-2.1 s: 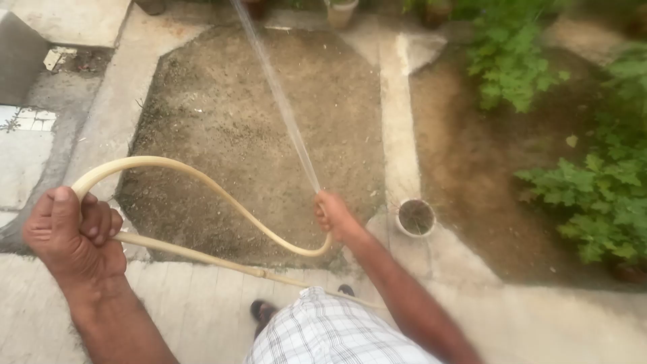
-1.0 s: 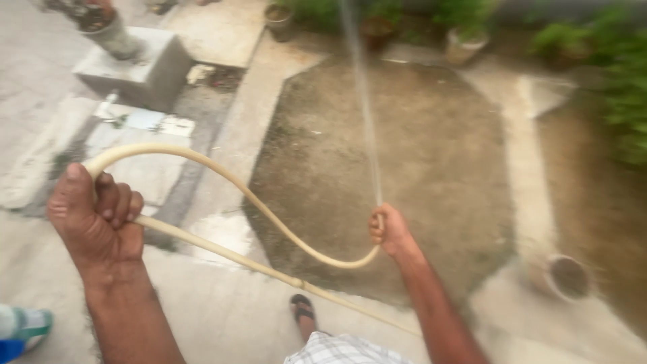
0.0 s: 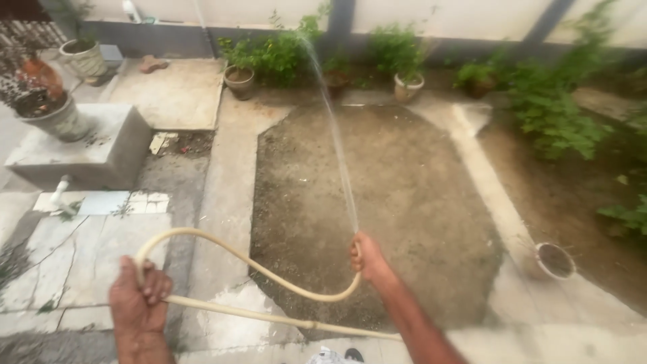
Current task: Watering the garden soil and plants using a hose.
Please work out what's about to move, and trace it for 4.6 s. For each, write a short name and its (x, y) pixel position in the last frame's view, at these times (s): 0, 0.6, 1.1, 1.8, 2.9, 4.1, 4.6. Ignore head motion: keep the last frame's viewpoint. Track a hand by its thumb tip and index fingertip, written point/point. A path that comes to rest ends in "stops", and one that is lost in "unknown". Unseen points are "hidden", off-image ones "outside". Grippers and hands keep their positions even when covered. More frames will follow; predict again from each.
beige garden hose: (243, 258) (258, 249) (254, 238) (259, 222) (260, 231) stops
left hand: (120, 259)/(147, 267) (179, 241)/(205, 247) (163, 232)/(197, 234) (177, 215)/(203, 224) (164, 223)/(192, 245) (171, 223)/(196, 248) (172, 223)/(197, 250)
right hand: (354, 239)/(356, 245) (335, 234)/(335, 240) (344, 221)/(345, 227) (341, 228)/(341, 232) (337, 237)/(338, 239) (331, 243)/(331, 246) (326, 247)/(327, 249)

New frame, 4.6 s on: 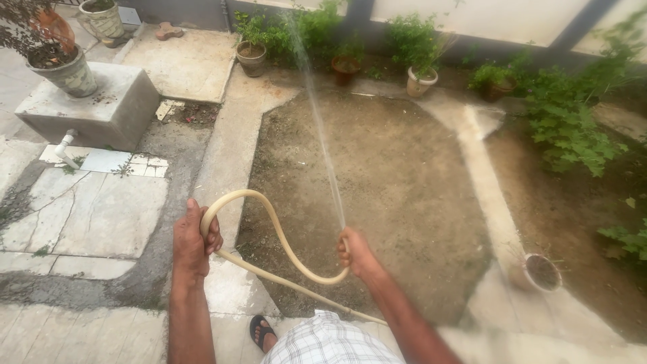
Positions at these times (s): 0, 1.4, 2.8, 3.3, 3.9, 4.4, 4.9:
right hand: (341, 237)/(341, 240) (335, 239)/(334, 242) (332, 237)/(332, 240) (330, 236)/(330, 238) (329, 238)/(327, 241) (328, 244)/(329, 246) (330, 244)/(328, 247)

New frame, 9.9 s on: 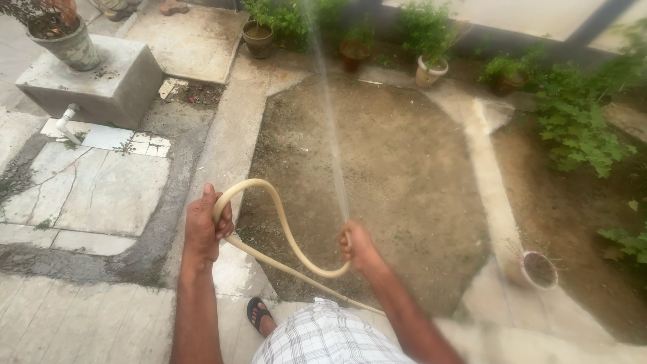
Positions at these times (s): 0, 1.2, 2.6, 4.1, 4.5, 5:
beige garden hose: (280, 209) (284, 210) (294, 204) (284, 210) stops
right hand: (342, 230)/(341, 231) (344, 231)/(344, 235) (372, 210)/(370, 213) (349, 225)/(350, 227) stops

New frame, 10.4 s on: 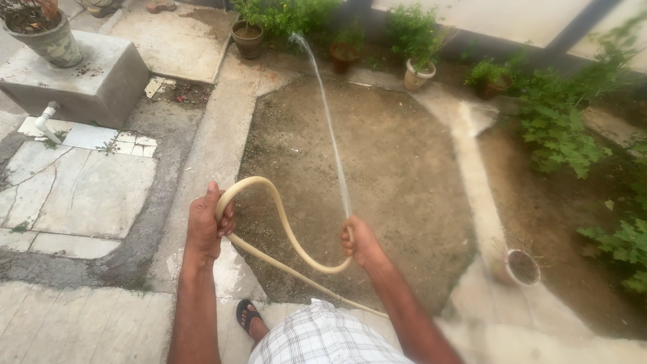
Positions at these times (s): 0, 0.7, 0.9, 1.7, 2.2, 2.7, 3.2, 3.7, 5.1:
beige garden hose: (279, 207) (280, 209) (280, 210) (275, 200) (262, 199) (253, 195) (251, 193) (253, 196) (263, 201)
left hand: (212, 184)/(226, 214) (212, 185)/(227, 216) (213, 185)/(228, 216) (201, 186)/(217, 216) (183, 185)/(203, 215) (178, 182)/(196, 213) (178, 179)/(195, 209) (180, 182)/(198, 212) (190, 189)/(209, 219)
right hand: (345, 225)/(346, 227) (345, 228)/(344, 229) (344, 228)/(343, 229) (341, 203)/(341, 203) (329, 201)/(329, 202) (320, 197)/(320, 198) (315, 198)/(315, 199) (318, 201)/(318, 201) (329, 207)/(330, 210)

